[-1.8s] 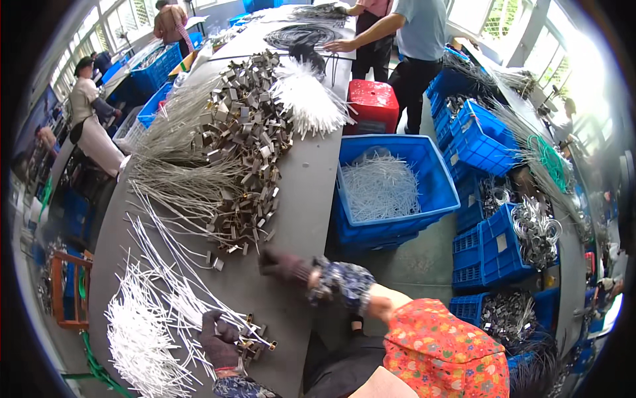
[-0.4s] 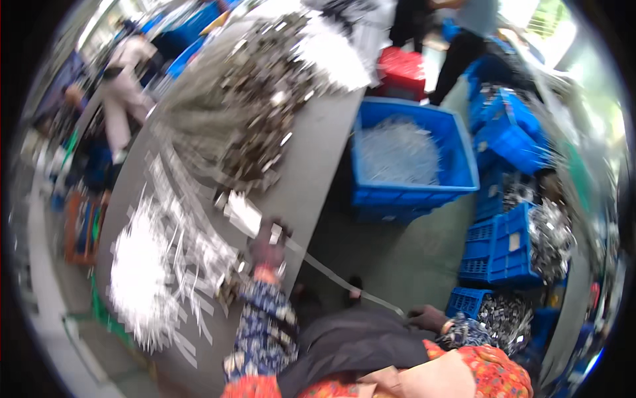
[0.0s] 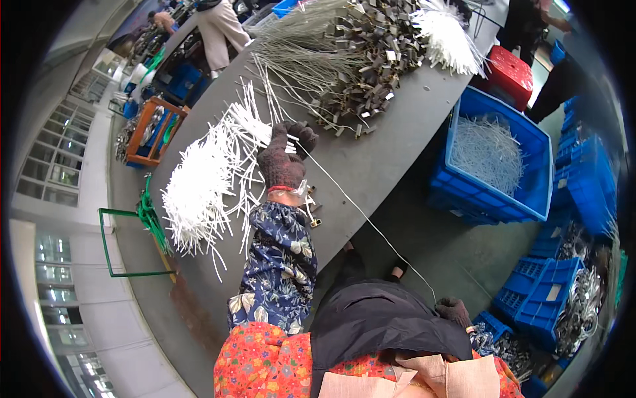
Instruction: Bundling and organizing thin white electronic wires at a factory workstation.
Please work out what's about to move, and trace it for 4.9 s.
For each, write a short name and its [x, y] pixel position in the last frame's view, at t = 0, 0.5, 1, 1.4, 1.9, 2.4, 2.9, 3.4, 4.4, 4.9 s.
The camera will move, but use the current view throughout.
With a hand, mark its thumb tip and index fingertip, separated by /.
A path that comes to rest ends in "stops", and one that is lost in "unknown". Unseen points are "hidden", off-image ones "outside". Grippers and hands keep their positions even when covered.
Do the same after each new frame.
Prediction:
handful of white sleeves: [258, 131] [239, 132] [259, 159] [279, 167] [293, 153] [250, 119] [285, 139] [311, 159] [267, 166] [323, 161]
wire with metal bracket: [358, 209] [348, 209] [327, 203] hidden hidden hidden hidden hidden hidden hidden
wire with metal bracket: hidden hidden hidden hidden [301, 126] [355, 203] [354, 196] [350, 198] hidden hidden
wire with metal bracket: hidden hidden hidden hidden hidden hidden hidden hidden [303, 105] [329, 130]
left hand: [279, 124]/[290, 124] [266, 128]/[275, 128] [285, 158]/[294, 162] [280, 178]/[276, 184] [309, 154]/[321, 157] [273, 117]/[280, 118] [307, 148]/[320, 150] [329, 172]/[334, 168] [281, 169]/[287, 176] [338, 163]/[348, 168]
right hand: [438, 308]/[438, 309] [437, 306]/[438, 306] [422, 278]/[421, 277] [309, 175]/[311, 150] [369, 210]/[366, 203] [427, 305]/[428, 304] [436, 299]/[437, 299] [427, 292]/[428, 291] [359, 148]/[364, 145] [379, 203]/[383, 198]

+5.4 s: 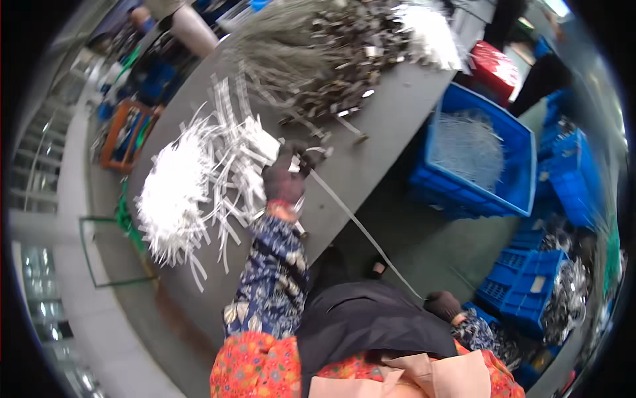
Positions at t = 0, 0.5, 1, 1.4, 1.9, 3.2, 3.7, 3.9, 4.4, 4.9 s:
handful of white sleeves: [262, 142] [210, 133] [243, 162] [253, 165] [258, 166] [247, 174] [277, 170] [310, 169] [215, 141] [218, 146]
wire with metal bracket: [350, 214] [328, 210] [308, 205] hidden hidden hidden hidden hidden hidden hidden
white-sleeved wire with metal bracket: [310, 149] [310, 149] [310, 149] [310, 149] [279, 178] [276, 164] hidden hidden hidden hidden
wire with metal bracket: hidden hidden hidden hidden hidden [279, 106] [288, 130] [343, 197] [329, 205] [328, 208]
left hand: [296, 154]/[297, 148] [232, 127]/[243, 127] [286, 175]/[292, 176] [262, 179]/[261, 187] [277, 176]/[276, 188] [255, 194]/[256, 202] [298, 175]/[312, 177] [331, 177]/[341, 179] [239, 135]/[252, 134] [243, 143]/[252, 143]
right hand: [424, 305]/[424, 301] [423, 299]/[423, 295] [396, 269]/[400, 261] [322, 185]/[324, 163] [302, 194]/[306, 183] [314, 147]/[325, 129] [352, 197]/[347, 187] [395, 270]/[390, 267] [422, 300]/[423, 297] [425, 297]/[426, 294]

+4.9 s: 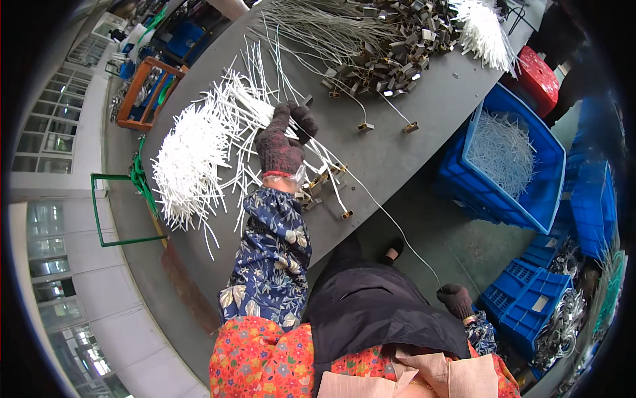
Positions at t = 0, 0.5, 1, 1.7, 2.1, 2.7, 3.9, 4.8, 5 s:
handful of white sleeves: [252, 104] [242, 105] [321, 150] [280, 125] [263, 135] [242, 171] [276, 162] [307, 123] [339, 121]
wire with metal bracket: [366, 189] [361, 192] [347, 152] [297, 115] [296, 122] [290, 118] [311, 105] stops
wire with metal bracket: hidden hidden hidden hidden hidden hidden hidden [330, 168] [342, 175]
left hand: [283, 104]/[292, 105] [272, 103]/[288, 105] [344, 189]/[353, 168] [286, 139]/[280, 140] [280, 150]/[283, 155] [265, 177]/[272, 181] [281, 179]/[290, 182] [326, 133]/[338, 139] [352, 130]/[362, 141]
right hand: [439, 296]/[440, 293] [440, 295]/[442, 292] [421, 273]/[421, 270] [335, 172]/[339, 161] [345, 158]/[348, 160] [336, 182]/[336, 163] [301, 219]/[296, 204] [367, 156]/[358, 165] [358, 198]/[356, 200]

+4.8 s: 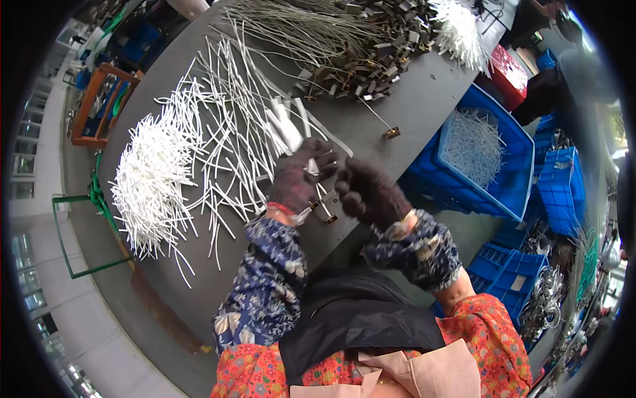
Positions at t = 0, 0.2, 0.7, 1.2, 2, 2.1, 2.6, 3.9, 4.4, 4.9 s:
handful of white sleeves: [288, 129] [323, 126] [265, 119] [200, 90] [258, 121] [376, 182] [300, 149] [278, 207] hidden hidden
wire with metal bracket: [316, 179] [328, 185] [351, 197] [337, 182] [318, 176] [339, 121] hidden hidden hidden hidden
bundle of sleeved wires with brackets: [250, 119] [250, 119] [250, 119] [250, 119] [250, 119] [250, 119] [250, 119] [238, 100] [212, 88] [197, 69]
left hand: [311, 141]/[322, 146] [338, 136]/[348, 148] [290, 120]/[297, 121] [238, 88]/[236, 86] [308, 151]/[302, 146] [363, 194]/[359, 192] [300, 169]/[295, 178] [257, 203]/[258, 187] [223, 121]/[202, 109] [212, 105]/[198, 88]
right hand: [356, 164]/[346, 175] [351, 211]/[348, 213] [413, 291]/[410, 288] [419, 287]/[418, 286] [407, 280]/[405, 277] [403, 276]/[400, 272] [325, 210]/[327, 183] [302, 138]/[304, 138] [305, 153]/[302, 151] [213, 129]/[190, 114]

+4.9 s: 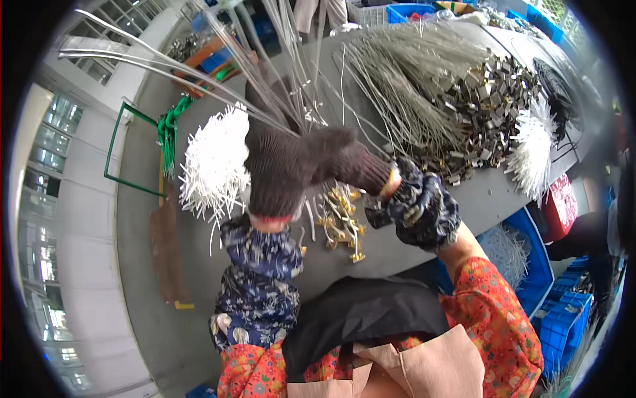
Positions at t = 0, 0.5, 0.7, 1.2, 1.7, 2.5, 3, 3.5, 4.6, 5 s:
bundle of sleeved wires with brackets: [303, 134] [273, 137] [290, 136] [299, 143] [292, 160] [286, 128] [310, 165] [309, 173] [282, 190] [317, 182]
left hand: [302, 155]/[297, 136] [269, 136]/[271, 119] [320, 66]/[314, 68] [293, 93]/[302, 104] [260, 71]/[291, 87] [291, 78]/[292, 60] [283, 122]/[287, 127] [281, 138]/[291, 153] [253, 159]/[243, 162] [265, 160]/[286, 132]
right hand: [295, 172]/[283, 148] [342, 148]/[326, 109] [460, 54]/[436, 35] [431, 62]/[415, 50] [363, 223]/[365, 214] [369, 227]/[376, 209] [380, 234]/[381, 222] [493, 185]/[493, 187] [521, 177]/[526, 182] [462, 213]/[462, 214]

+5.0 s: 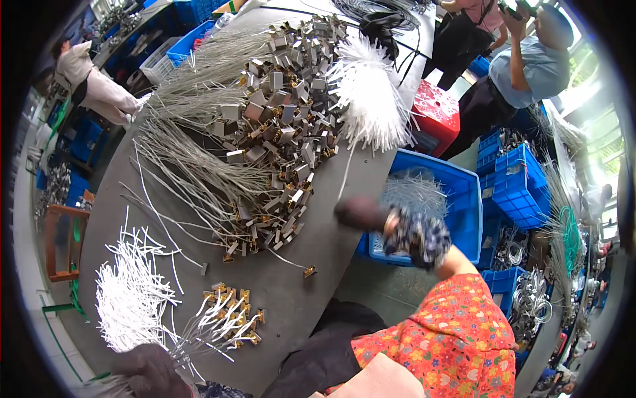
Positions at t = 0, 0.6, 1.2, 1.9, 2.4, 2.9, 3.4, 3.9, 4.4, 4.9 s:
bundle of sleeved wires with brackets: [177, 356] [134, 355] [173, 336] [198, 377] [169, 377] [139, 377] [140, 340] [139, 351] [155, 334] [173, 341]
white tie strip: [347, 171] [142, 354] [171, 397] [166, 376] [160, 383] outside outside [136, 393] [159, 346] [174, 345]
left hand: [137, 389]/[124, 359] [142, 379]/[139, 329] [161, 349]/[163, 323] [172, 382]/[205, 381] [174, 362]/[170, 349] outside/[148, 397] [182, 374]/[151, 353] [171, 359]/[140, 338] [141, 346]/[133, 350] [159, 350]/[149, 337]
right hand: [339, 213]/[340, 211] [156, 354]/[141, 348] outside [178, 363]/[168, 349] outside [181, 394]/[165, 387] [168, 382]/[156, 371] outside [221, 375]/[212, 373] [221, 358]/[205, 312]

